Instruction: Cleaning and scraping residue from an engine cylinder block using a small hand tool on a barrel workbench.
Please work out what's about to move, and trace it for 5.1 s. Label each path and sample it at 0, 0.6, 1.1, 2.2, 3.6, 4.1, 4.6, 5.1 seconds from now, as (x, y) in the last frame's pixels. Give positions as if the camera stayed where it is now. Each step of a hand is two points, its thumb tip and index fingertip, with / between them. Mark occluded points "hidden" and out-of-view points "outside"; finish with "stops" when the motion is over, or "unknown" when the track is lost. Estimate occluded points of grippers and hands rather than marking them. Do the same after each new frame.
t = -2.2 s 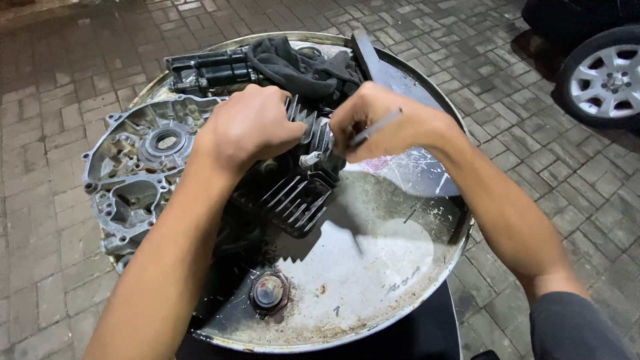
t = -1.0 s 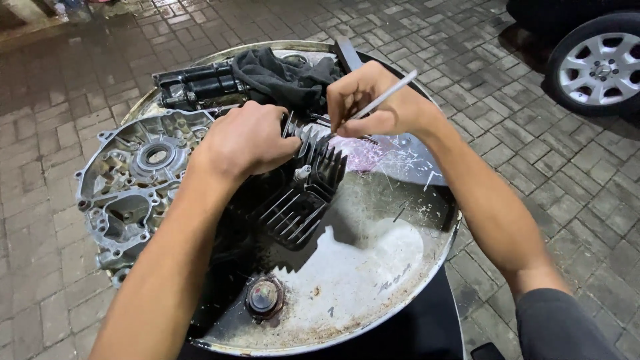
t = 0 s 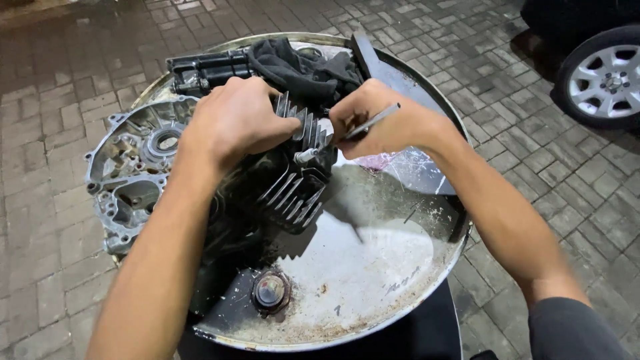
thin metal scraper tool: (364, 125) (365, 138) (367, 128) (366, 135) (366, 151) (365, 142) (366, 132) (368, 128)
right hand: (344, 148)/(338, 143) (342, 157)/(340, 154) (347, 146)/(342, 149) (342, 152)/(336, 152) (340, 169)/(337, 167) (340, 160)/(337, 159) (341, 147)/(339, 147) (341, 144)/(342, 145)

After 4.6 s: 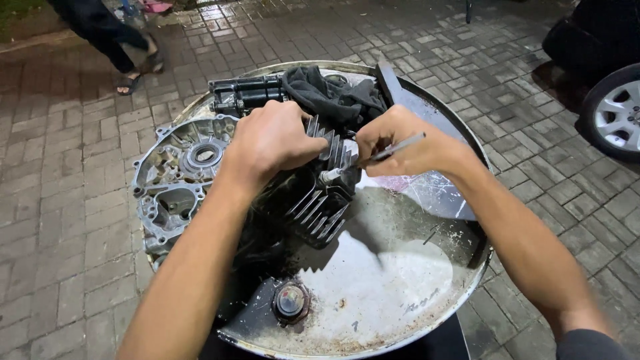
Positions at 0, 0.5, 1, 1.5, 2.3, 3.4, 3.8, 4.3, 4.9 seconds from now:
thin metal scraper tool: (388, 152) (390, 149) (390, 149) (389, 152) (390, 155) (389, 156) (389, 165) (391, 152) (387, 164)
right hand: (363, 165)/(361, 165) (363, 162)/(364, 163) (365, 167)/(362, 165) (364, 174)/(358, 174) (362, 178)/(361, 179) (364, 173)/(361, 177) (360, 177)/(356, 181) (361, 169)/(367, 173) (361, 178)/(360, 179)

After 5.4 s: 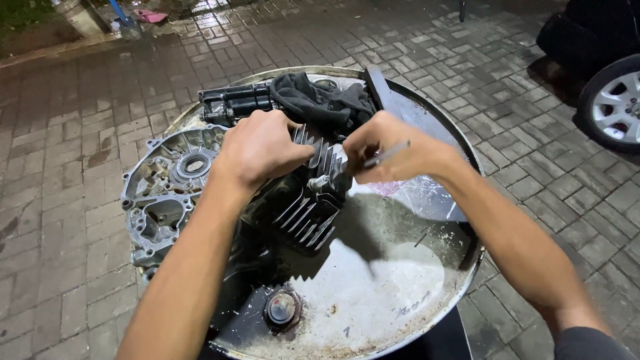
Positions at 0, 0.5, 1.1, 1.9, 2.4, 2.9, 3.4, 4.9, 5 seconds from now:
right hand: (355, 176)/(351, 177) (352, 173)/(343, 171) (347, 179)/(337, 178) (343, 179)/(335, 173) (348, 172)/(343, 172) (352, 170)/(348, 170) (346, 168)/(346, 167) (351, 176)/(348, 169) (352, 177)/(351, 171)

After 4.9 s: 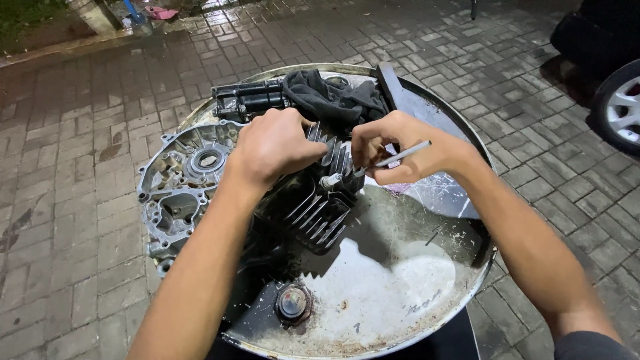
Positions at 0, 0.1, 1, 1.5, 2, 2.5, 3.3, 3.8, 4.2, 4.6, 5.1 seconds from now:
thin metal scraper tool: (392, 159) (392, 159) (385, 157) (384, 150) (390, 153) (346, 187) (366, 164) (365, 142) (370, 123) (385, 109) (384, 114)
left hand: (327, 145)/(308, 153) (327, 143)/(308, 152) (327, 144)/(308, 154) (326, 143)/(306, 153) (326, 144)/(307, 150) (332, 143)/(300, 154) (336, 133)/(298, 145) (317, 143)/(297, 146) (314, 147)/(300, 154) (321, 148)/(304, 148) (318, 114)/(281, 139)
right hand: (366, 174)/(362, 167) (366, 175)/(365, 169) (354, 171)/(362, 183) (354, 161)/(358, 172) (356, 164)/(349, 168) (300, 180)/(312, 173) (316, 135)/(317, 152) (326, 122)/(337, 138) (327, 103)/(343, 116) (338, 105)/(361, 115) (350, 125)/(371, 128)

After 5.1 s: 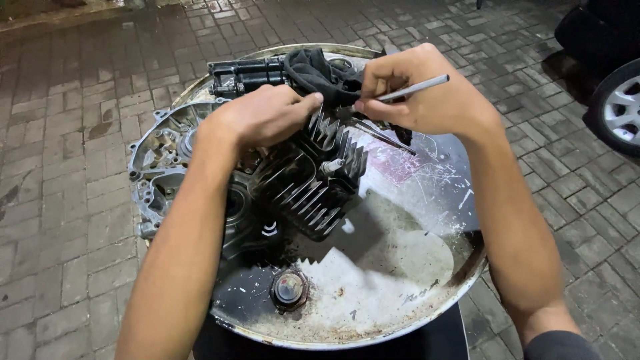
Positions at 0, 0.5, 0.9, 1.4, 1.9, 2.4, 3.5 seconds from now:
thin metal scraper tool: (392, 96) (372, 103) (368, 111) (381, 93) (366, 113) (369, 108) (362, 132)
left hand: (321, 94)/(282, 119) (323, 98)/(282, 123) (328, 104)/(314, 128) (328, 109)/(317, 126) (329, 115)/(313, 129) (332, 113)/(314, 127) (327, 114)/(313, 123)
right hand: (356, 107)/(378, 111) (341, 117)/(357, 130) (341, 124)/(346, 131) (358, 99)/(361, 108) (342, 115)/(361, 133) (342, 122)/(363, 144) (339, 149)/(348, 164)

